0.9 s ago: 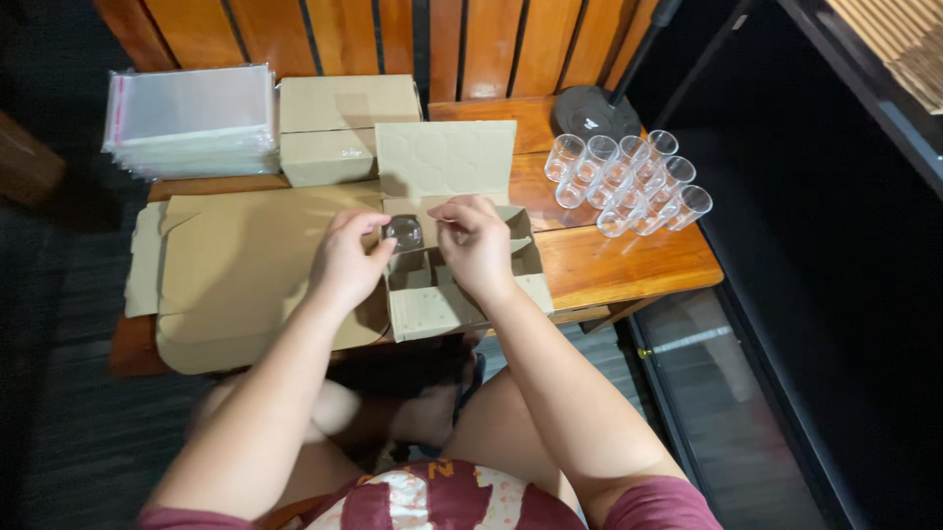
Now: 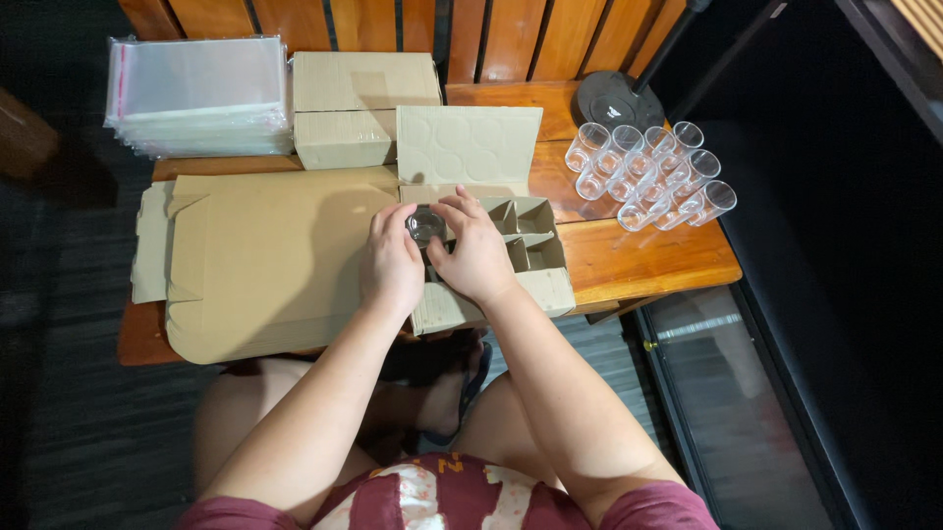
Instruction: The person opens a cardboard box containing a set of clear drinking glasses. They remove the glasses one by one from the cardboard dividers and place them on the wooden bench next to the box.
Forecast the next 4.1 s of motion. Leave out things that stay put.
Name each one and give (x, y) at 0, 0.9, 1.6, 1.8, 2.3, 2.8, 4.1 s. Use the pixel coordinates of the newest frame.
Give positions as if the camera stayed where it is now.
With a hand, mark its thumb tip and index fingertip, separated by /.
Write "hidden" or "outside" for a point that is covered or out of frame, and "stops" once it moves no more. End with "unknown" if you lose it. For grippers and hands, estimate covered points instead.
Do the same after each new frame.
clear drinking glass: (426, 227) (426, 227) (426, 226) (426, 225) (422, 222) (453, 194) (608, 217)
left hand: (404, 232)/(414, 209) (404, 234)/(414, 211) (407, 241)/(408, 212) (408, 241)/(408, 213) (407, 239)/(401, 212) (437, 209)/(441, 209) (609, 238)/(601, 211)
right hand: (434, 242)/(433, 209) (432, 242)/(436, 211) (427, 245)/(436, 212) (422, 244)/(435, 212) (411, 241)/(428, 210) (451, 210)/(475, 171) (599, 234)/(639, 220)

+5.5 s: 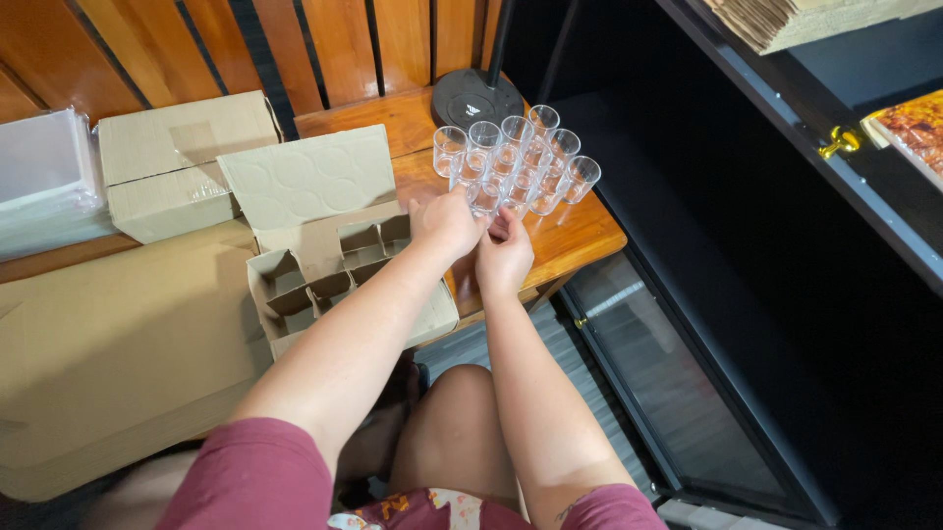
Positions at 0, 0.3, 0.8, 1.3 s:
cardboard box with dividers: (339, 264) (339, 264) (350, 270) (351, 282)
left hand: (484, 219)/(466, 202) (411, 159)/(403, 143) (255, 177)/(215, 153) (256, 202)/(248, 188)
right hand: (483, 220)/(501, 209) (496, 227)/(506, 225) (487, 231)/(492, 230) (444, 279)/(448, 269)

